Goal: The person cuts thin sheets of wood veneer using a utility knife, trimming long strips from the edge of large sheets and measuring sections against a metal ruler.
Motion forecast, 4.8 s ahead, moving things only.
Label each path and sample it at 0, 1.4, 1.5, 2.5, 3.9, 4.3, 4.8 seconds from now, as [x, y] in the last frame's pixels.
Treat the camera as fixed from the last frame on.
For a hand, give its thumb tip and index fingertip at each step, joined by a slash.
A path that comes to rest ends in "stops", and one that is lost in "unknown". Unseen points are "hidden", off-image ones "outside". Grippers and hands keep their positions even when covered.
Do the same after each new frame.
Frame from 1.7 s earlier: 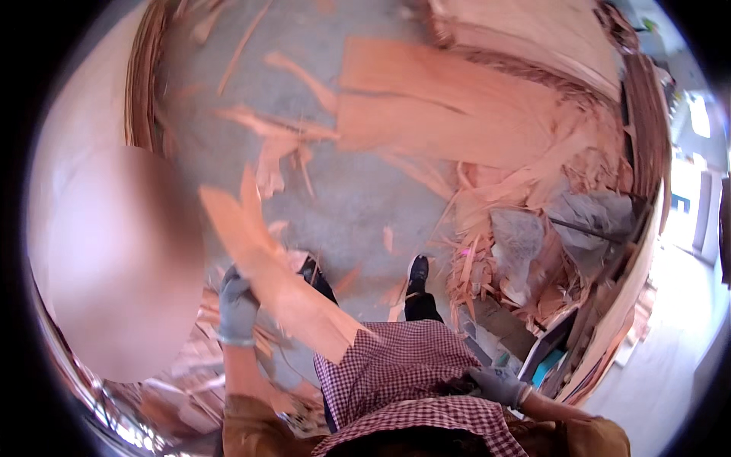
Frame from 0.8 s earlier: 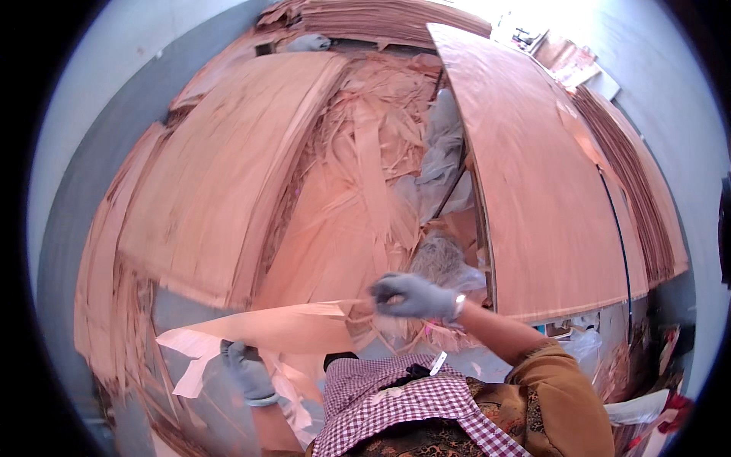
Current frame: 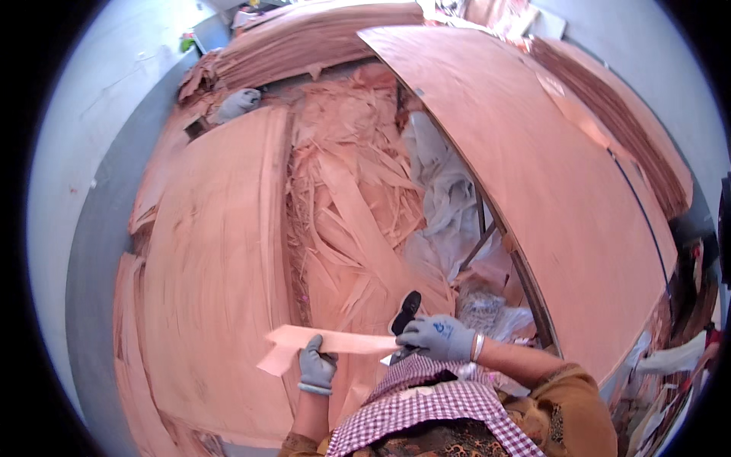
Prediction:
wide veneer offcut with a thin tail: [337, 342] [442, 77] [449, 90] [465, 72] [519, 131] [512, 126] [480, 83]
black utility knife: [400, 355] [460, 115] [458, 120] [548, 87] [501, 154] [492, 147] [470, 103]
large veneer sheet: [548, 189] [548, 189] [548, 189] [548, 189] [455, 88] [452, 89] [458, 77]
left hand: [314, 336]/[313, 337] [428, 78]/[432, 81] [428, 101]/[430, 106] [320, 89]/[322, 93] [390, 73]/[388, 73] [387, 71]/[383, 67] [430, 98]/[434, 92]
right hand: [414, 352]/[406, 344] [463, 118]/[466, 116] [458, 122]/[462, 122] [546, 91]/[552, 93] [493, 156]/[494, 159] [485, 148]/[486, 152] [465, 104]/[468, 104]

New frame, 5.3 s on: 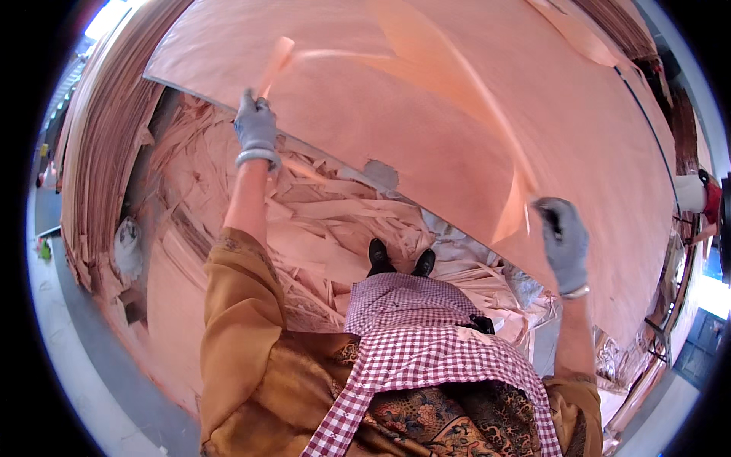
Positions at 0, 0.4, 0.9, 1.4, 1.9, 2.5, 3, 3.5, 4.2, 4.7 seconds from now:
wide veneer offcut with a thin tail: [448, 78] [405, 130] [407, 148] [400, 142] [405, 143] [407, 150] [405, 145] [403, 173] [417, 165] [418, 131]
black utility knife: [551, 221] [464, 217] [470, 217] [480, 207] [490, 219] [494, 232] [473, 197] [358, 151] [479, 255] [502, 171]
left hand: [268, 100]/[260, 97] [347, 157]/[357, 163] [344, 142]/[335, 157] [342, 145]/[337, 155] [348, 148]/[336, 153] [358, 164]/[344, 143] [367, 166]/[333, 143] [370, 168]/[332, 139] [366, 167]/[328, 139] [366, 165]/[312, 137]
right hand: [544, 221]/[546, 206] [475, 224]/[471, 212] [477, 227]/[476, 215] [488, 218]/[486, 201] [497, 227]/[496, 217] [506, 244]/[510, 240] [480, 208]/[479, 199] [380, 153]/[383, 150] [483, 267]/[489, 261] [504, 182]/[507, 169]

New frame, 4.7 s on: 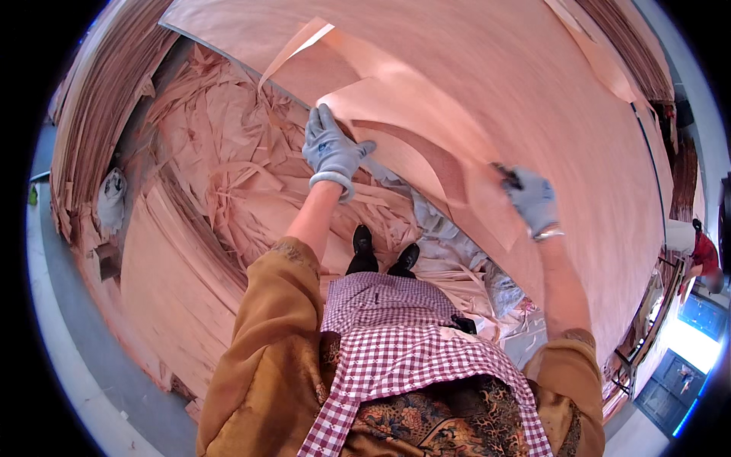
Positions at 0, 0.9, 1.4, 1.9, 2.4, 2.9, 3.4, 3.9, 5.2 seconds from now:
wide veneer offcut with a thin tail: [428, 120] [570, 372] hidden hidden hidden hidden hidden hidden hidden
black utility knife: [506, 175] [509, 316] [494, 344] [486, 305] [506, 300] [456, 197] [433, 139] [434, 154] [371, 125]
small curved veneer patch: [400, 158] [397, 158] [398, 160] [398, 160] [398, 158] [395, 153] [363, 130] [363, 131] hidden
white paper tape strip: hidden hidden hidden [454, 320] [478, 315] [439, 214] [404, 140] [415, 160] [364, 136]
left hand: [370, 145]/[320, 107] [366, 144]/[364, 121] [367, 154]/[376, 138] [363, 152]/[370, 136] [365, 152]/[372, 135] [379, 158]/[382, 139] [387, 162]/[389, 143] [394, 169]/[403, 141] [353, 156]/[362, 128]
right hand: [506, 186]/[511, 173] [512, 334]/[507, 318] [490, 361]/[480, 339] [478, 317]/[476, 316] [499, 314]/[491, 302] [443, 210]/[444, 215] [417, 149]/[418, 162] [423, 166]/[423, 174] [369, 140]/[380, 137]

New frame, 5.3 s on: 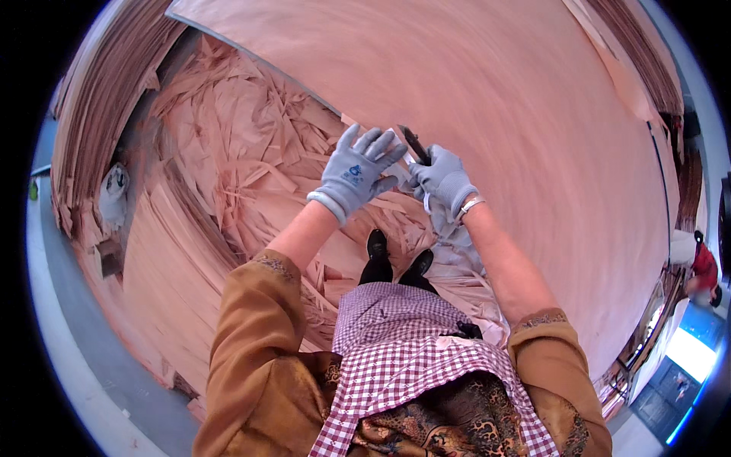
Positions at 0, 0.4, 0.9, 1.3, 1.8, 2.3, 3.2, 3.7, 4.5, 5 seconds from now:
black utility knife: [415, 146] [438, 226] [487, 215] [495, 239] [393, 165] [393, 171] [387, 174] [467, 279] [551, 404] [547, 413]
white paper tape strip: [407, 160] [415, 226] [450, 236] [478, 243] [381, 175] [379, 178] [376, 182] [446, 280] [553, 395] hidden
left hand: [393, 177]/[403, 146] [386, 177]/[401, 145] [473, 254]/[482, 227] [470, 253]/[478, 233] [362, 126]/[360, 136] [369, 134]/[366, 139] [355, 167]/[349, 156] [381, 295]/[383, 281] [550, 391]/[552, 385] [598, 354]/[604, 344]
right hand: [409, 162]/[417, 166] [432, 240]/[432, 235] [486, 228]/[493, 226] [484, 250]/[483, 253] [386, 183]/[386, 184] [384, 181]/[381, 177] [380, 188]/[382, 193] [457, 297]/[451, 286] [547, 408]/[551, 400] [544, 412]/[542, 412]

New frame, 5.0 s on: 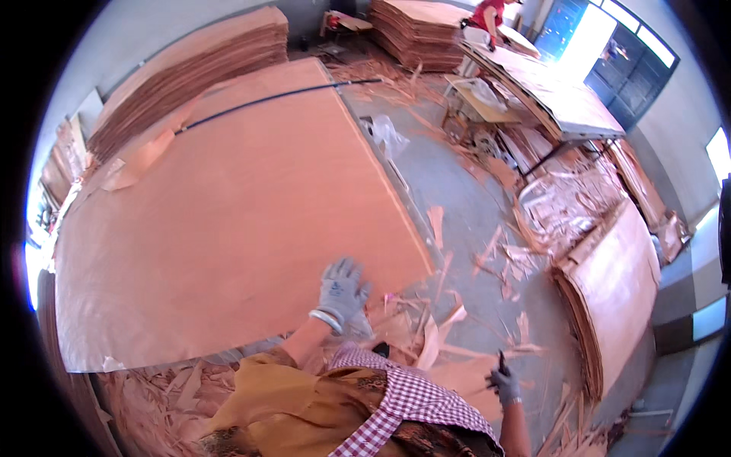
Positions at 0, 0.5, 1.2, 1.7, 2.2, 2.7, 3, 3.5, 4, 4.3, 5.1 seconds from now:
black utility knife: [503, 366] [496, 263] [472, 151] [450, 113] [408, 75] [369, 55] [346, 54] [318, 55] [299, 58] [280, 58] [220, 70]
white paper tape strip: hidden hidden [469, 154] [449, 117] [408, 78] [368, 58] [346, 57] [319, 57] [301, 60] [281, 60] [223, 74]
left hand: [366, 284]/[358, 265] [391, 247]/[371, 225] [401, 249]/[370, 239] [433, 138]/[430, 136] [397, 88]/[396, 84] [339, 64]/[332, 64] [315, 66]/[304, 67] [313, 67]/[304, 72] [308, 69]/[306, 71] [300, 70]/[300, 75] [197, 112]/[199, 117]
right hand: [492, 372]/[492, 374] [533, 308]/[531, 307] [474, 158]/[472, 158] [453, 118]/[452, 120] [411, 78]/[412, 80] [372, 57]/[370, 60] [351, 55]/[350, 57] [323, 53]/[321, 57] [304, 56]/[304, 59] [286, 56]/[284, 60] [225, 69]/[224, 72]

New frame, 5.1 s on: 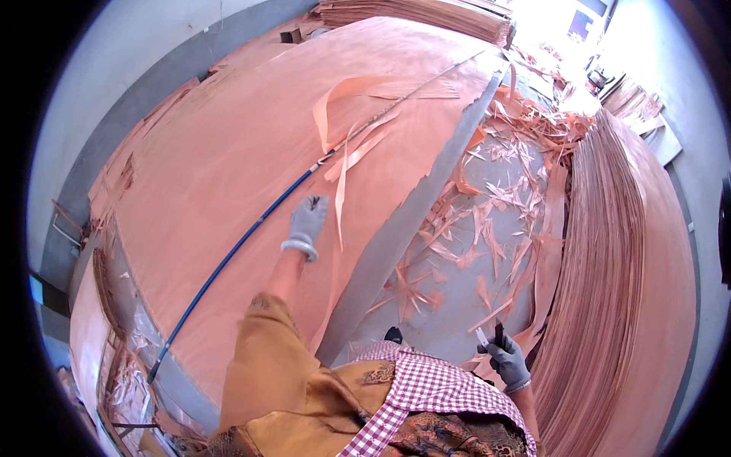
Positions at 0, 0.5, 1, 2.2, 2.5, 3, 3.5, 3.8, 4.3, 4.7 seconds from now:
black utility knife: [499, 336] [497, 234] [463, 144] [440, 115] [450, 107] [470, 80] [528, 166] [515, 154] [514, 89] [503, 74]
white paper tape strip: [481, 337] [484, 243] [458, 153] [438, 126] [446, 116] [458, 87] [517, 164] [503, 154] hidden hidden
long blue pole: [303, 181] [303, 181] [303, 181] [313, 197] [334, 179] [344, 175] [324, 142] [309, 140] stops
long tapered veneer offcut: [348, 91] [348, 91] [382, 73] [399, 108] [399, 108] [434, 101] [462, 200] [447, 217] [452, 177] [451, 149]
narrow veneer scrap strips: [360, 151] [360, 151] [360, 151] [360, 151] [360, 151] [360, 151] [360, 151] [378, 161] outside hidden
left hand: [324, 199]/[324, 204] [323, 135]/[305, 137] [294, 105]/[293, 112] [306, 180]/[301, 181] [329, 160]/[330, 158] [341, 160]/[339, 158] [335, 145]/[328, 136] [354, 184]/[352, 183] [392, 455]/outside [356, 346]/[350, 360]
right hand: [491, 346]/[489, 342] [494, 243]/[488, 241] [464, 151]/[460, 153] [445, 120]/[443, 125] [450, 112]/[447, 116] [462, 88]/[461, 90] [521, 164]/[519, 165] [510, 155]/[509, 157] [508, 93]/[502, 90] [502, 76]/[495, 68]

